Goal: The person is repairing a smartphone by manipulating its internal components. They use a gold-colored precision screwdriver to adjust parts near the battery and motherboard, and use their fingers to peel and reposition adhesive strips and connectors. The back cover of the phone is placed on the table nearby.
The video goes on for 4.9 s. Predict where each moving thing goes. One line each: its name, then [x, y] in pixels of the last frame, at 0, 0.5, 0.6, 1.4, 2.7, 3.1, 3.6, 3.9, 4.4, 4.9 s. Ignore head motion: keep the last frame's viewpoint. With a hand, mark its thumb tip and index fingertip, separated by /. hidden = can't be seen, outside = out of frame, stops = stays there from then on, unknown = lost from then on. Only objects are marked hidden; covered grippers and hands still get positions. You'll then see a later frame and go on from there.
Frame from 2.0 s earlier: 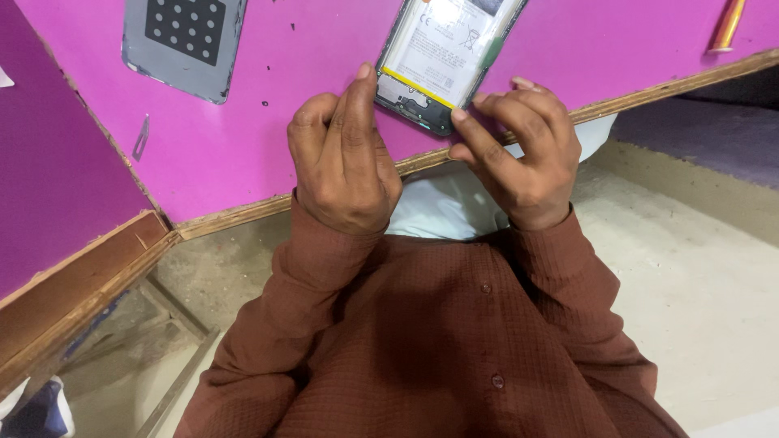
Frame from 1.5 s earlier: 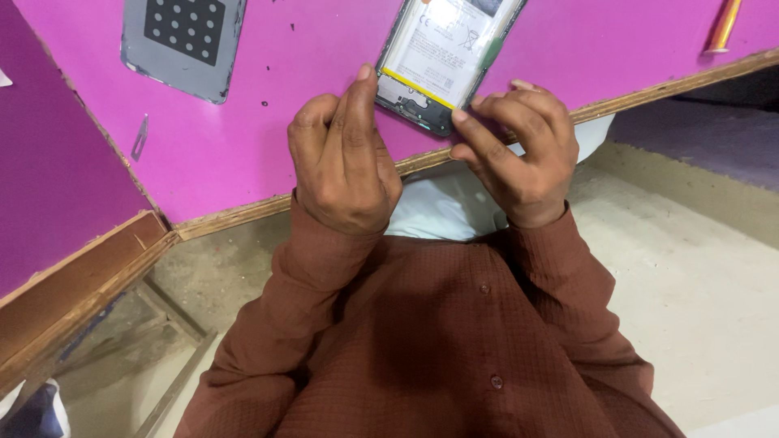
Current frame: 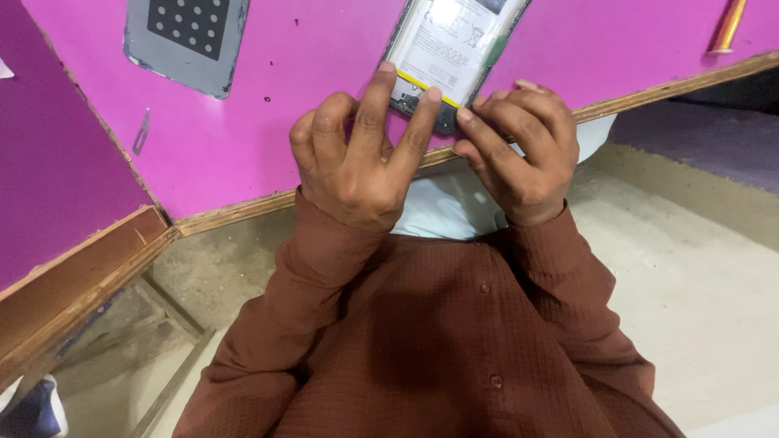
left hand: [375, 122]/[421, 87] [389, 121]/[418, 92] [392, 120]/[418, 89] [391, 119]/[415, 87] [345, 121]/[358, 73] [422, 118]/[417, 94] [381, 118]/[420, 86] [373, 123]/[413, 92] [387, 127]/[411, 97] [354, 140]/[382, 88]
right hand: [444, 147]/[458, 115] [444, 149]/[459, 115] [444, 149]/[458, 115] [444, 147]/[457, 115] [441, 151]/[461, 116] [441, 152]/[462, 115] [441, 155]/[453, 117] [441, 154]/[460, 117] [440, 162]/[462, 117] [435, 163]/[452, 118]

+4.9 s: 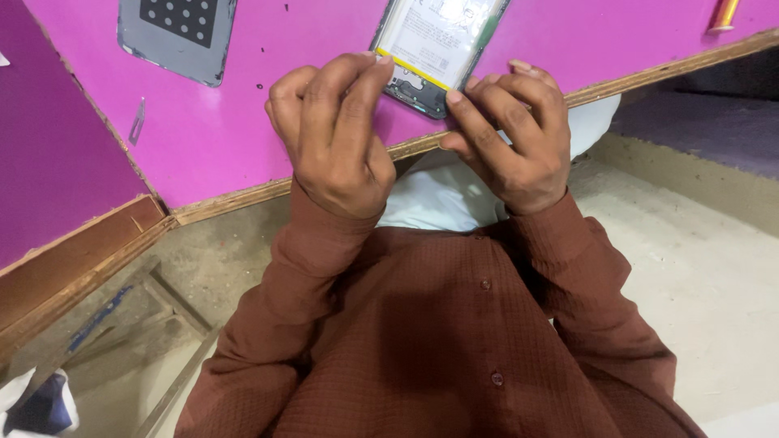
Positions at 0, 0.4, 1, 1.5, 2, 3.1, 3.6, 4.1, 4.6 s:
gold precision screwdriver: [728, 12] [728, 12] [707, 5] [464, 139] [362, 161] [353, 126] [355, 127] stops
left hand: [351, 118]/[377, 62] [338, 95]/[342, 55] [368, 97]/[367, 76] [439, 145]/[482, 122] [397, 129]/[394, 102] [392, 104]/[383, 79] stops
right hand: [434, 143]/[450, 97] [462, 129]/[486, 88] [683, 32]/outside [491, 185]/[511, 174] [465, 111]/[474, 97] [463, 118]/[476, 100] [440, 119]/[459, 94] [454, 108]/[477, 97] [450, 96]/[471, 94]

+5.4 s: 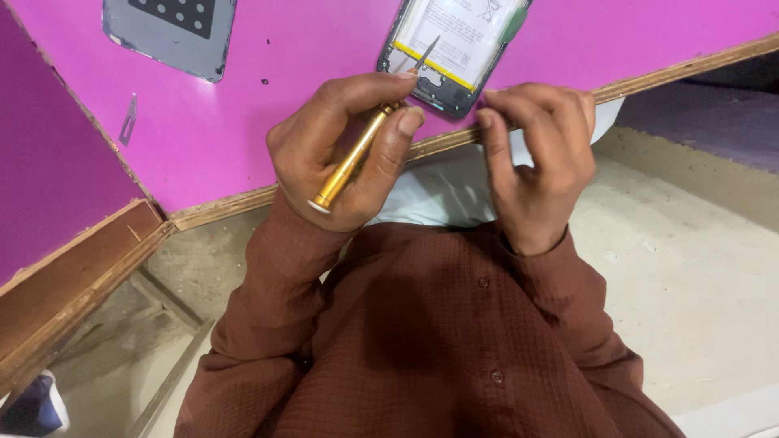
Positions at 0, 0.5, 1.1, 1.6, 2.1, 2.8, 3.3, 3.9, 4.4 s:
gold precision screwdriver: [368, 136] [371, 133] [397, 151] [418, 159] [420, 156] [421, 142] [455, 137] [413, 140] [446, 147]
left hand: [410, 114]/[403, 82] [414, 111]/[404, 88] [432, 139]/[416, 122] [457, 132]/[437, 134] [460, 127]/[441, 126] [462, 114]/[432, 122] [487, 122]/[463, 117] [454, 120]/[436, 107] [453, 145]/[470, 124]
right hand: [480, 104]/[492, 94] [477, 92]/[490, 95] [470, 107]/[493, 92] [455, 110]/[492, 88] [455, 108]/[490, 88] [452, 109]/[485, 88] [458, 106]/[476, 90] [453, 119]/[475, 91] [447, 146]/[484, 74]

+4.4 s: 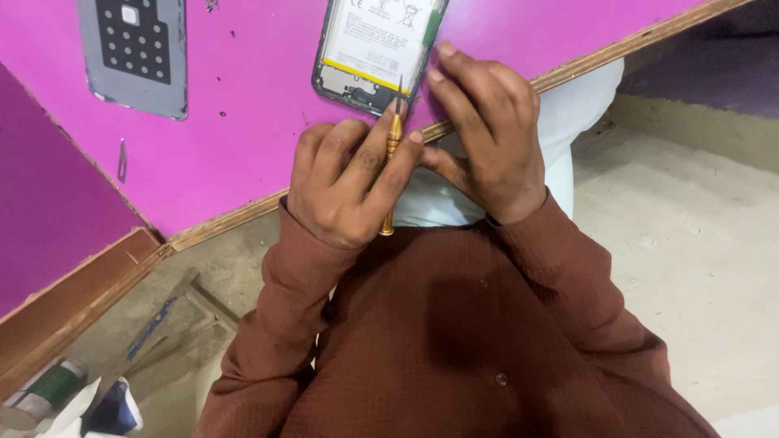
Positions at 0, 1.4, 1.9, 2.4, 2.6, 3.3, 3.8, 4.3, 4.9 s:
gold precision screwdriver: [393, 153] [404, 143] [397, 145] [402, 141] [394, 146] [383, 150] [341, 164] [292, 130] [347, 63]
left hand: [403, 150]/[412, 127] [407, 139]/[414, 119] [402, 141]/[413, 120] [405, 136]/[414, 113] [404, 141]/[408, 121] [403, 138]/[400, 121] [365, 148]/[345, 116] [332, 116]/[292, 84] [382, 63]/outside
right hand: [406, 150]/[433, 71] [409, 143]/[428, 67] [408, 149]/[427, 67] [404, 148]/[423, 73] [406, 148]/[422, 76] [406, 156]/[406, 95] [401, 162]/[410, 95] [396, 142]/[432, 80] [396, 112]/[424, 81]

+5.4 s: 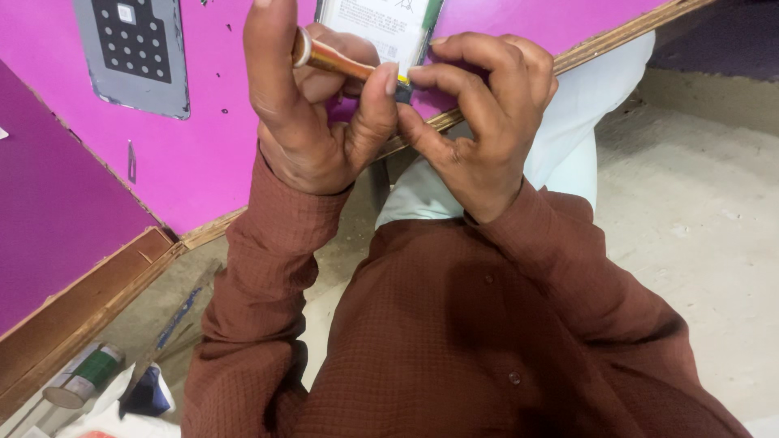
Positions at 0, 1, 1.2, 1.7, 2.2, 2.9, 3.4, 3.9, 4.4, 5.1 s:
gold precision screwdriver: [346, 66] [350, 76] [350, 76] [337, 59] [340, 68] [341, 71] [311, 42] [303, 77] [316, 88] [345, 104]
opened smartphone with exposed battery: [377, 17] [377, 17] [377, 17] [377, 17] [377, 17] [377, 17] [377, 17] [377, 17] [395, 19] [386, 25]
left hand: [385, 66]/outside [386, 78]/outside [385, 80]/outside [367, 55]/outside [362, 69]/[330, 33] [365, 70]/[360, 41] [330, 55]/outside [362, 83]/[288, 14] [363, 102]/[309, 35] [390, 122]/[350, 64]
right hand: [392, 109]/[419, 78] [394, 102]/[415, 80] [392, 103]/[414, 80] [389, 109]/[416, 76] [392, 111]/[416, 75] [392, 112]/[418, 75] [387, 110]/[413, 78] outside outside outside

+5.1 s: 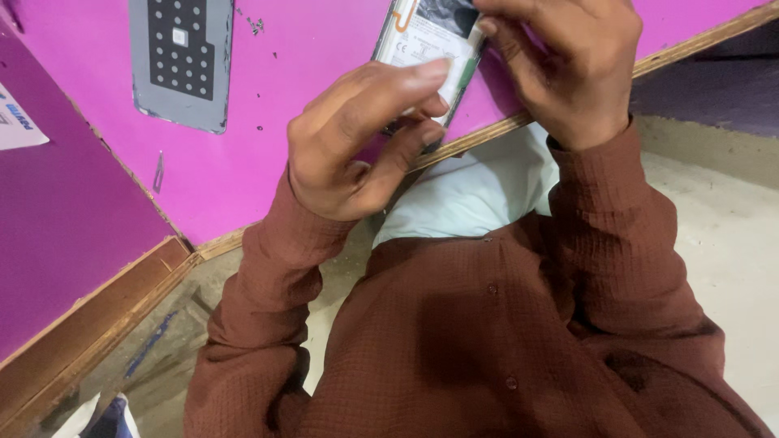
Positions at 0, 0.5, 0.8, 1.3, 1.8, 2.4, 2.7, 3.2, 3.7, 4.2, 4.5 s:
gold precision screwdriver: [411, 112] [415, 119] [415, 124] [413, 118] [400, 125] [401, 102] [400, 110] [393, 117] [379, 110] [338, 83] [336, 85]
opened smartphone with exposed battery: [431, 51] [429, 57] [420, 47] [421, 66] [416, 75] [425, 77] [421, 79] [412, 70] [413, 71] [411, 68] [414, 64]
left hand: [439, 131]/[435, 76] [425, 122]/[425, 67] [428, 127]/[428, 73] [428, 122]/[412, 67] [428, 133]/[411, 72] [419, 117]/[409, 73] [422, 121]/[412, 73] [403, 119]/[393, 79] [372, 108]/[352, 62] [335, 81]/[278, 25] [332, 83]/[276, 13]
right hand: [500, 27]/[490, 9] [481, 59]/[471, 43] [448, 118]/[435, 116] [433, 139]/[436, 124] [431, 143]/[426, 124] [443, 127]/[429, 124] [446, 147]/[435, 127] [446, 147]/[445, 130] [443, 143]/[438, 125] [442, 141]/[448, 120] [450, 117]/[454, 104]

